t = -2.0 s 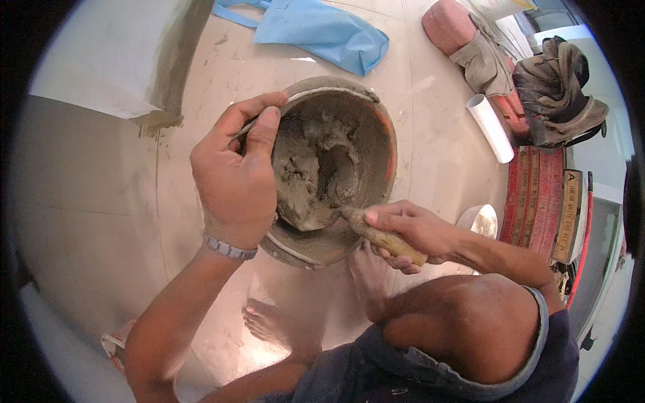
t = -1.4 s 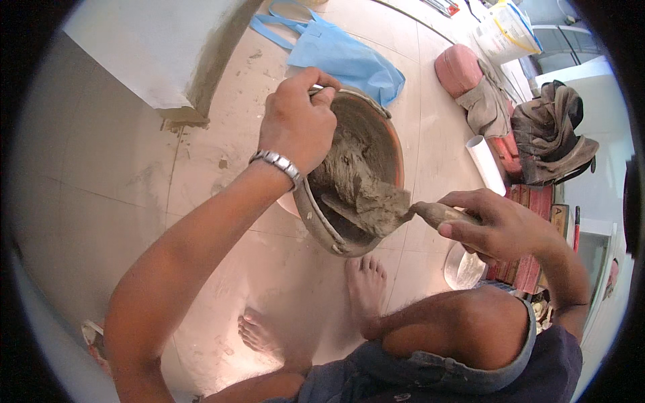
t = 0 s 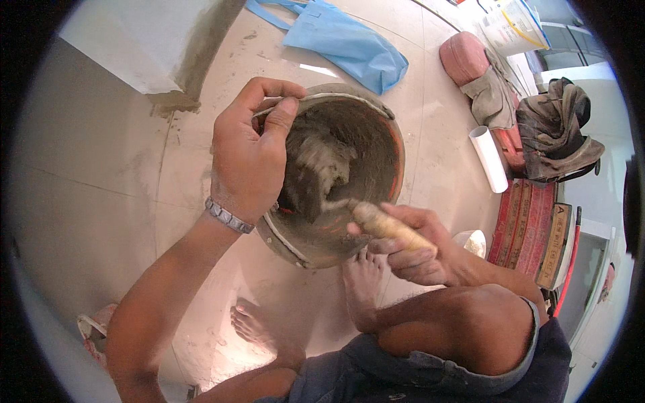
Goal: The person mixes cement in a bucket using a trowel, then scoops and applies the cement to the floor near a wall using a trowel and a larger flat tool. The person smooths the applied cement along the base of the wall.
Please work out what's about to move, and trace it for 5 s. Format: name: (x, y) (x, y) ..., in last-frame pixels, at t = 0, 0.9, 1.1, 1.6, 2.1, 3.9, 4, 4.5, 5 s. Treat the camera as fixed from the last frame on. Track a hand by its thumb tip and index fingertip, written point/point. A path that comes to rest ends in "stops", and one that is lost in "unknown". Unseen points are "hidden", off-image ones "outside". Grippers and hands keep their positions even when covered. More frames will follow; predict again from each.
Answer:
orange cement mixing bucket: (329, 175) (293, 181) (296, 170) (297, 173) (300, 171) stops
wooden-handled trowel: (353, 207) (278, 157) (331, 138) (322, 144) (333, 173) (327, 165) stops
left hand: (289, 98)/(297, 96) (214, 120)/(217, 120) (216, 122)/(218, 126) (225, 120)/(223, 123) (230, 119)/(229, 123) (201, 305)/(196, 284) (191, 308)/(187, 288) (185, 291)/(189, 269) (156, 233)/(162, 226)
right hand: (388, 207)/(360, 234) (270, 161)/(278, 136) (348, 112)/(354, 119) (346, 141)/(362, 141) (354, 171)/(375, 161) (373, 109)/(372, 71) (348, 183)/(344, 148) (334, 273)/(331, 256) (342, 273)/(342, 260)

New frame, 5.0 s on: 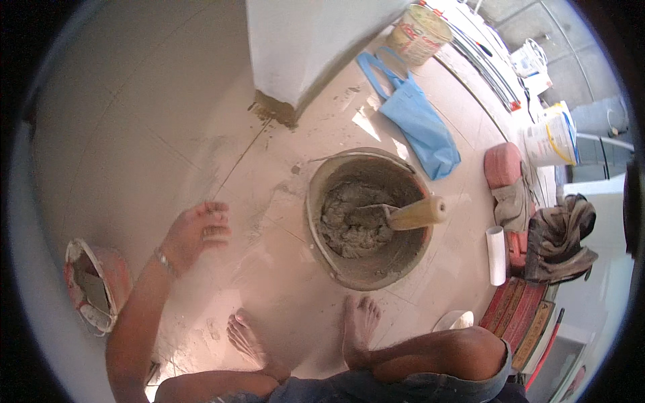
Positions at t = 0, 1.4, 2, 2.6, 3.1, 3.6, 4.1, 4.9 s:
flat rectangular plastering float: (93, 288) (93, 288) (93, 288) (93, 288) (93, 288) (93, 288) (101, 286) (140, 160)
left hand: (220, 214)/(225, 210) (189, 119)/(190, 110) (189, 120)/(189, 110) (187, 116)/(188, 107) (202, 106)/(201, 95) (164, 231)/(164, 210) (100, 300)/(107, 304) (115, 168)/(126, 163)
right hand: (351, 312)/(355, 301) (354, 295)/(361, 291) (355, 284)/(362, 281) (357, 278)/(366, 274) (380, 252)/(387, 244) (384, 282)/(384, 281) (355, 326)/(356, 326) (343, 325)/(342, 327)

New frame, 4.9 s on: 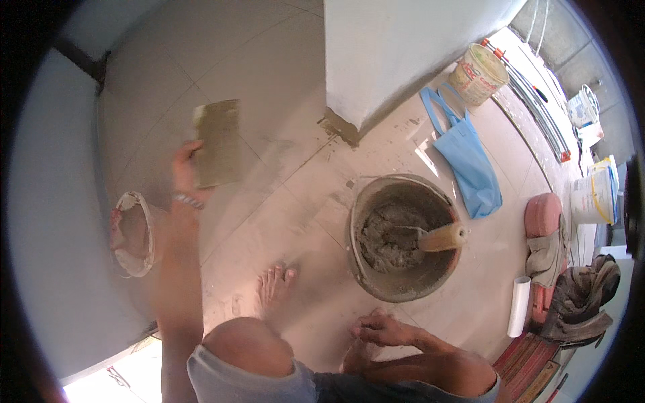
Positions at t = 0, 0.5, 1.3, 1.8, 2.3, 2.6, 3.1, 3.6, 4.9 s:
flat rectangular plastering float: (218, 143) (304, 121) (328, 122) (308, 114) (309, 126) (315, 142) (312, 143) (318, 142) (344, 166)
left hand: (194, 143)/(204, 142) (296, 105)/(300, 110) (325, 106)/(322, 116) (301, 95)/(304, 103) (315, 109)/(310, 111) (318, 125)/(305, 126) (302, 121)/(305, 126) (316, 129)/(312, 126) (346, 154)/(338, 147)
right hand: (357, 333)/(356, 336) (373, 339)/(366, 346) (381, 342)/(373, 349) (378, 335)/(369, 343) (373, 328)/(365, 338) stops

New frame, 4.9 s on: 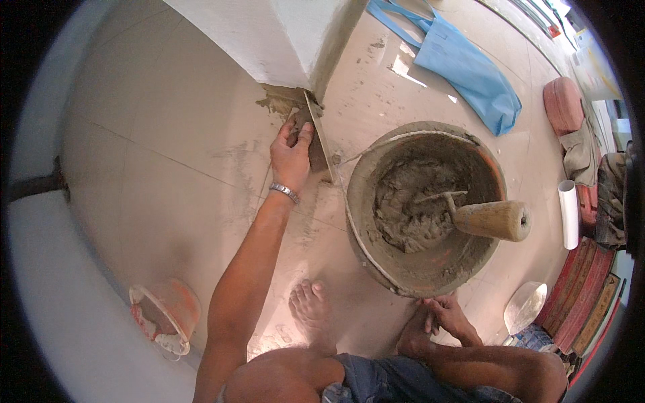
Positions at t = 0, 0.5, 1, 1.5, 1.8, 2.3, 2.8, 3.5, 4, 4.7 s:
flat rectangular plastering float: (316, 136) (286, 162) (379, 239) (261, 252) (294, 188) (312, 140) (302, 137) (308, 143) (296, 196) (267, 164)
left hand: (309, 124)/(298, 118) (274, 158)/(286, 147) (346, 258)/(381, 228) (246, 252)/(255, 216) (281, 191)/(289, 177) (314, 136)/(306, 125) (297, 123)/(286, 118) (298, 129)/(300, 123) (280, 184)/(278, 165) (248, 164)/(257, 153)
right hand: (428, 299)/(423, 308) (427, 300)/(421, 308) (424, 297)/(419, 305) (422, 293)/(415, 302) (424, 296)/(418, 303) (427, 294)/(420, 304) (426, 298)/(422, 310) (423, 295)/(415, 301) (414, 287)/(413, 289) (428, 292)/(419, 302)

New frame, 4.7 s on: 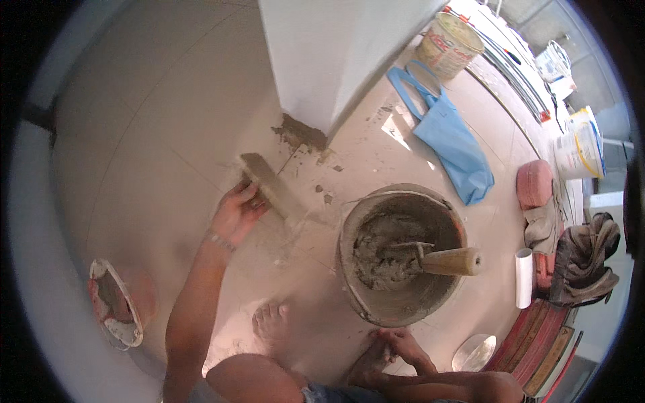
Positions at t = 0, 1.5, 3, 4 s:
flat rectangular plastering float: (270, 187) (290, 135) (268, 127) (303, 135)
left hand: (255, 182)/(263, 174) (275, 138)/(279, 132) (258, 132)/(252, 118) (292, 146)/(288, 125)

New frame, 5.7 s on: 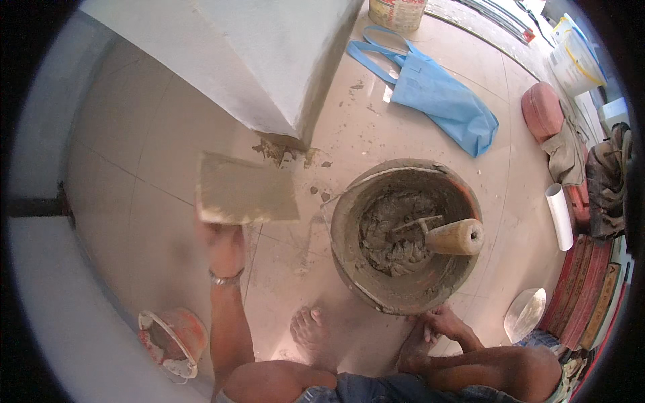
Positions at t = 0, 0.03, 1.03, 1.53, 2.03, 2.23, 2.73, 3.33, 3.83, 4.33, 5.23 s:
wooden-handled trowel: (430, 237) (430, 237) (405, 210) (456, 224) (487, 231) (474, 245) (452, 269) (482, 232) (454, 268) (514, 267) (455, 233)
flat rectangular plastering float: (247, 190) (240, 195) (332, 242) (283, 264) (336, 269) (366, 266) (402, 282) (387, 261) (408, 285) (401, 264) (383, 272)
left hand: (234, 215)/(214, 190) (224, 224)/(206, 198) (293, 228)/(318, 209) (248, 260)/(269, 246) (295, 258)/(320, 245) (338, 262)/(361, 245) (331, 269)/(398, 267) (351, 258)/(385, 251) (365, 269)/(413, 273) (365, 259)/(402, 254) (369, 294)/(381, 269)
right hand: (422, 312)/(413, 322) (422, 312)/(413, 322) (420, 230)/(427, 216) (479, 258)/(481, 245) (506, 293)/(513, 267) (480, 300)/(487, 280) (458, 302)/(466, 277) (517, 299)/(492, 291) (510, 290)/(482, 313) (523, 323)/(513, 306) (474, 287)/(469, 279)

